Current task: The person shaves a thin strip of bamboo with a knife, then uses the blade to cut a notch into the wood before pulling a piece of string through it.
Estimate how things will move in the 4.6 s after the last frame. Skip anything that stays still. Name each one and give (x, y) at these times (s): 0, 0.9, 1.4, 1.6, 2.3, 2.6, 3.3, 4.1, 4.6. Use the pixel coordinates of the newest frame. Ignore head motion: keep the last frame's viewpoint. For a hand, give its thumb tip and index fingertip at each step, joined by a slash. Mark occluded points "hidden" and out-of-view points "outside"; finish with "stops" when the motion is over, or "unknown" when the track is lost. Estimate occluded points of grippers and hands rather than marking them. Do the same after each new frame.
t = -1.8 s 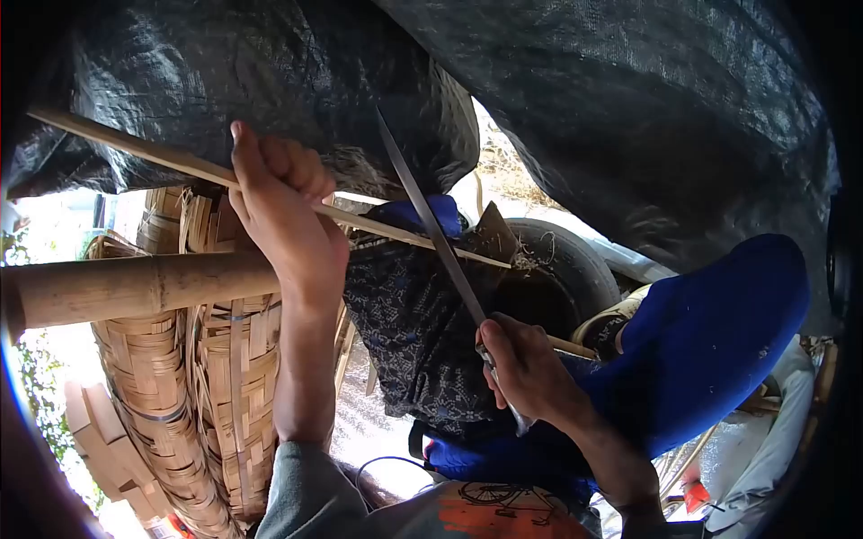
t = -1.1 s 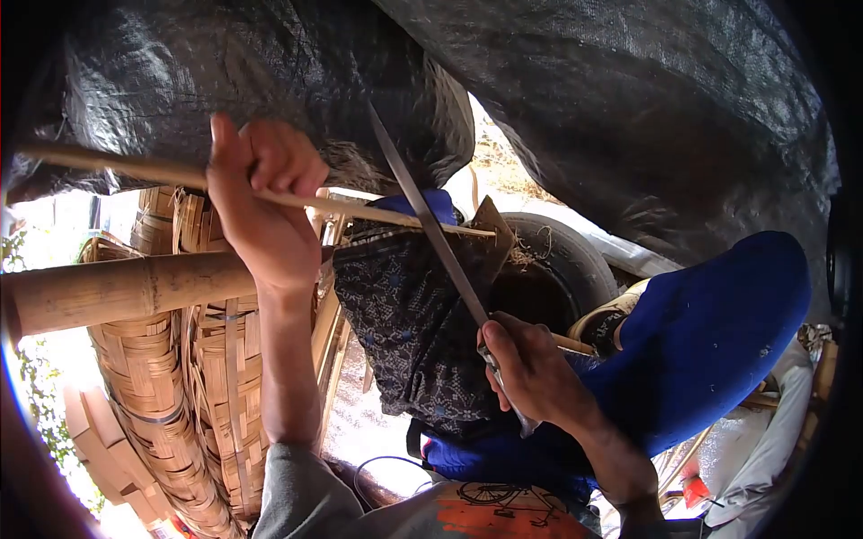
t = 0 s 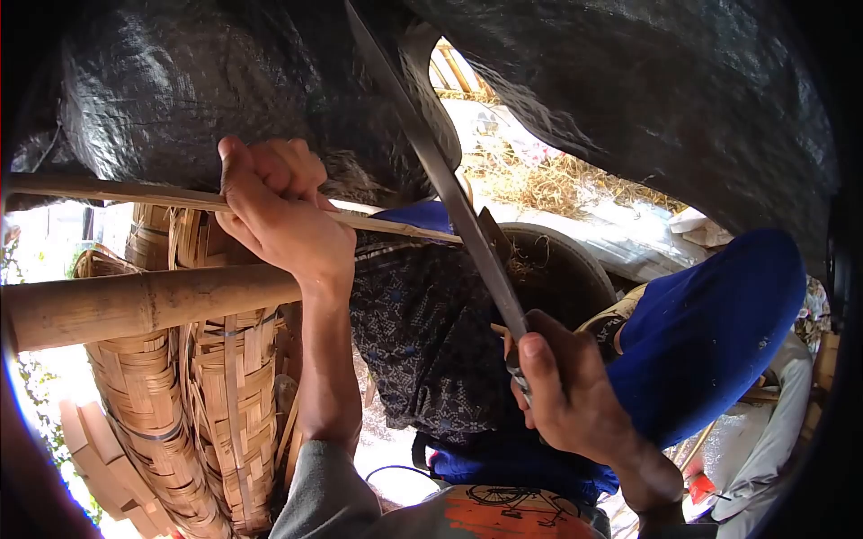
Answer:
thin bamboo strip: (213, 202) (220, 204) (230, 189) (240, 176) (230, 215) (258, 204) (262, 188) (267, 161) (272, 186)
long knife with metal handle: (465, 226) (482, 293) (509, 255) (484, 297) (516, 282) (501, 293) (492, 267) (512, 262) (506, 302)
left hand: (228, 144)/(269, 202) (249, 123)/(294, 194) (255, 129)/(295, 200) (264, 131)/(308, 209) (261, 140)/(302, 216) (292, 146)/(326, 207) (286, 135)/(324, 196) (334, 126)/(353, 191) (342, 126)/(354, 192)
right hand: (513, 347)/(523, 368) (507, 360)/(505, 354) (563, 316)/(545, 370) (529, 328)/(512, 380) (566, 337)/(545, 380) (553, 350)/(535, 391) (549, 345)/(544, 383) (557, 334)/(532, 375) (548, 326)/(532, 376)

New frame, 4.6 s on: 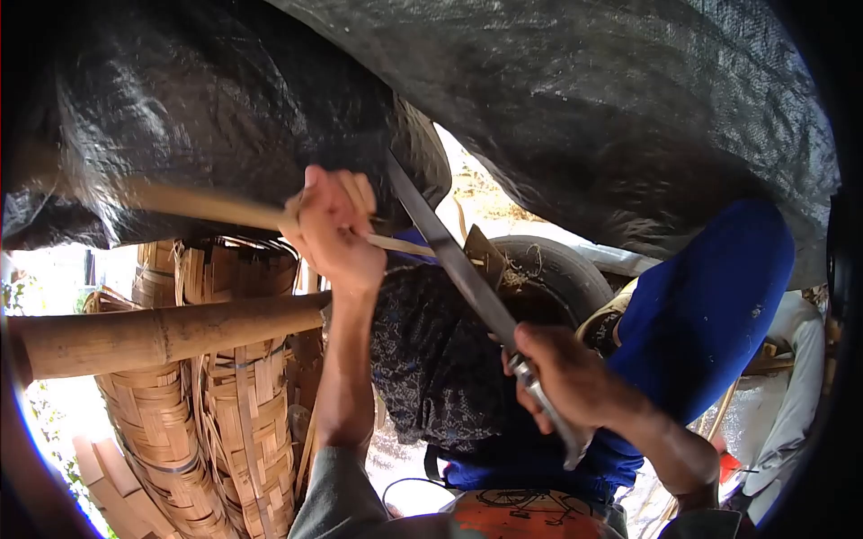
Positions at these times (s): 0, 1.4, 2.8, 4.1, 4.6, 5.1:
thin bamboo strip: (267, 218) (263, 221) (275, 226) (283, 204) (273, 204) (277, 194)
long knife with metal handle: (485, 303) (474, 294) (474, 278) (470, 287) (466, 262) (476, 304)
left hand: (319, 164)/(337, 218) (282, 179)/(321, 225) (296, 176)/(331, 228) (311, 169)/(336, 219) (303, 162)/(326, 203) (283, 165)/(326, 204)
right hand: (526, 320)/(521, 371) (519, 350)/(516, 388) (517, 415)/(502, 355) (500, 375)/(513, 345) (511, 360)/(510, 353) (504, 381)/(509, 350)

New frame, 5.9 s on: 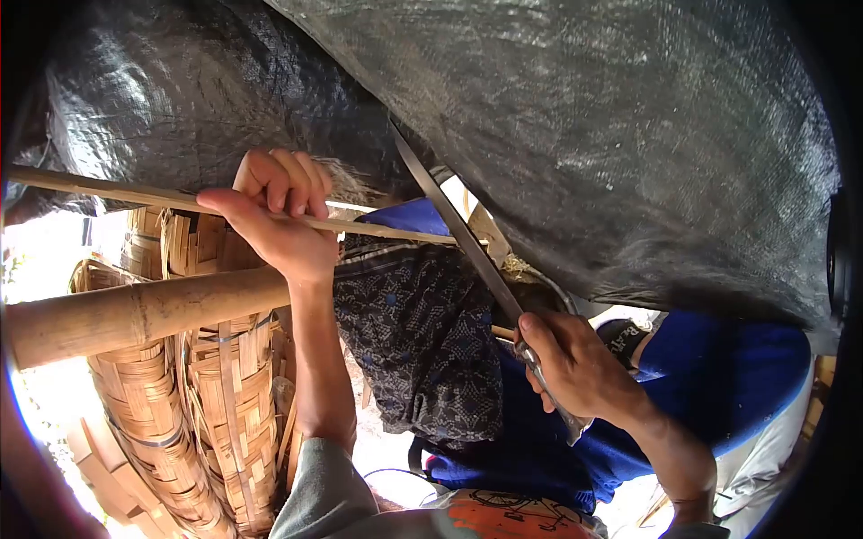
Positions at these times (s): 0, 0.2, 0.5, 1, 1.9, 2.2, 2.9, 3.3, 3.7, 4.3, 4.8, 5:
thin bamboo strip: (222, 209) (219, 232) (205, 240) (204, 238) (136, 265) (136, 249) (133, 223) (131, 231) (130, 236) (129, 244) (136, 235) (136, 229)
long knife with metal handle: (485, 269) (502, 285) (508, 296) (484, 308) (473, 334) (473, 336) (468, 353) (467, 323) (451, 303) (470, 317) (452, 306) (462, 335)
left hand: (193, 195)/(272, 206) (197, 214)/(278, 233) (210, 215)/(257, 254) (204, 214)/(249, 251) (69, 300)/(153, 270) (60, 284)/(155, 263) (52, 258)/(162, 244) (47, 264)/(159, 251) unknown
right hand: (535, 341)/(528, 354) (526, 360)/(524, 338) (540, 304)/(530, 350) (529, 309)/(524, 367) (516, 338)/(505, 395) (520, 346)/(510, 393) (524, 368)/(509, 432) (537, 396)/(502, 436) (505, 400)/(497, 423) (514, 418)/(507, 377) (523, 394)/(509, 420) (514, 384)/(510, 421)

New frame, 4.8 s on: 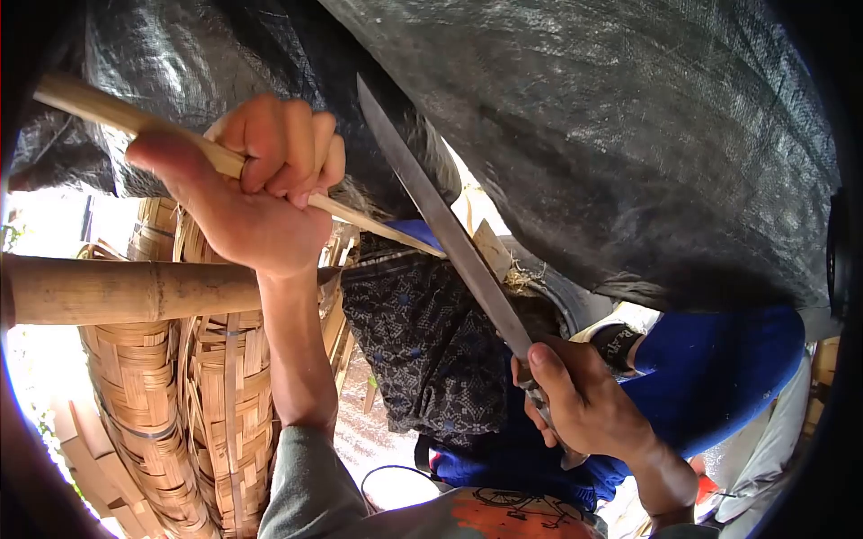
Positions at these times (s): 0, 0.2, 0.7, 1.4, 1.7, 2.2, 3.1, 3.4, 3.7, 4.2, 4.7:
thin bamboo strip: (229, 163) (219, 165) (224, 151) (234, 153) (249, 162) (231, 184) (216, 269) (201, 265) (224, 242) (237, 232) (187, 218)
long knife with metal handle: (475, 275) (480, 306) (487, 262) (487, 288) (462, 284) (467, 299) (428, 311) (440, 283) (444, 303) (453, 278) (457, 293)
left hand: (117, 175)/(250, 187) (119, 178)/(234, 190) (125, 154)/(245, 182) (229, 122)/(283, 184) (265, 116)/(295, 187) (252, 147)/(277, 206) (235, 229)/(262, 269) (216, 220)/(245, 267) (247, 200)/(274, 251) (258, 200)/(289, 240) (194, 172)/(230, 227)
right hand: (538, 346)/(524, 383) (527, 346)/(523, 388) (547, 335)/(538, 383) (525, 372)/(521, 374) (512, 395)/(502, 340) (515, 356)/(509, 389) (472, 422)/(467, 395) (482, 364)/(478, 393) (488, 380)/(484, 402) (486, 415)/(482, 370) (497, 378)/(492, 393)

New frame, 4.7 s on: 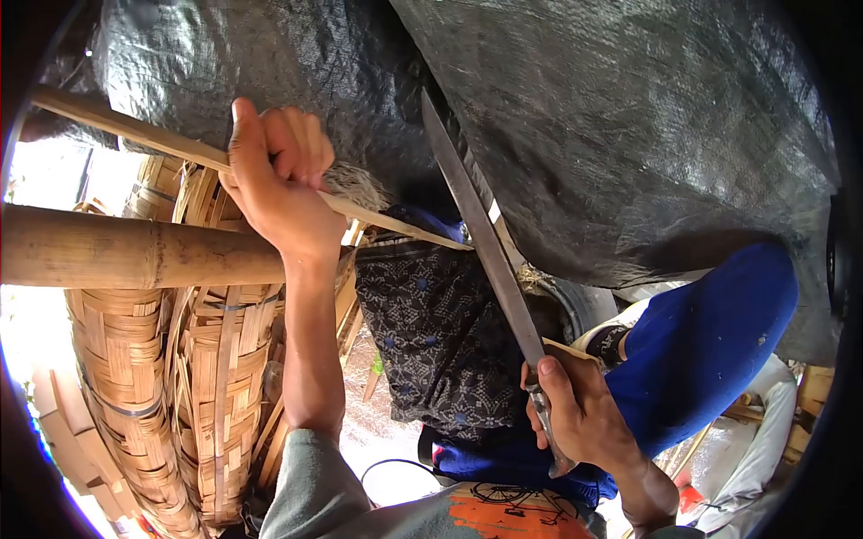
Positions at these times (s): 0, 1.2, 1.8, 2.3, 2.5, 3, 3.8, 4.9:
thin bamboo strip: (221, 160) (286, 113) (323, 151) (346, 154) (361, 161) (379, 116) (354, 130) (396, 144)
long knife with metal handle: (502, 280) (553, 256) (554, 289) (522, 298) (533, 285) (536, 279) (581, 262) (544, 297)
left hand: (239, 106)/(273, 179) (336, 56)/(341, 144) (399, 126)/(404, 194) (396, 122)/(410, 187) (431, 133)/(437, 199) (371, 42)/(399, 109) outside/(332, 97) outside/(359, 102)
right hand: (539, 369)/(529, 385) (616, 333)/(574, 386) (595, 343)/(567, 386) (558, 361)/(543, 393) (572, 362)/(557, 394) (573, 357)/(556, 392) (628, 353)/(597, 392) (569, 375)/(552, 403)

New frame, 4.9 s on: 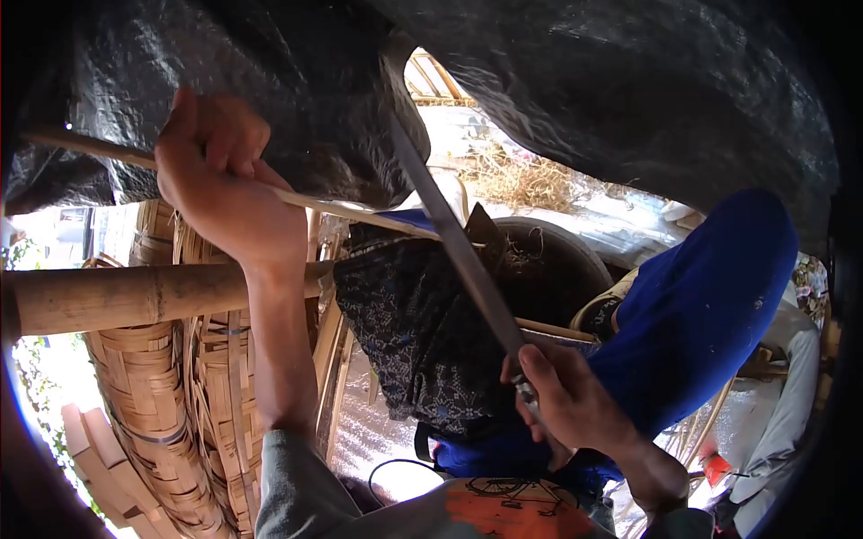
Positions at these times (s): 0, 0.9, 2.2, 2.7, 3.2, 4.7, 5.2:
thin bamboo strip: (249, 186) (244, 184) (248, 175) (287, 164) (268, 179) (269, 154) (266, 171)
long knife with metal handle: (480, 283) (451, 273) (486, 255) (517, 259) (465, 260) (461, 276) (483, 269)
left hand: (177, 98)/(216, 166) (254, 127)/(290, 183) (268, 113)/(291, 182) (273, 102)/(300, 165) (269, 138)/(310, 188) (305, 115)/(322, 180) (299, 130)/(317, 184)
right hand: (515, 361)/(507, 390) (504, 342)/(481, 331) (535, 335)/(507, 315) (554, 326)/(528, 312) (521, 331)/(495, 320) (506, 325)/(487, 330) (525, 332)/(506, 329)

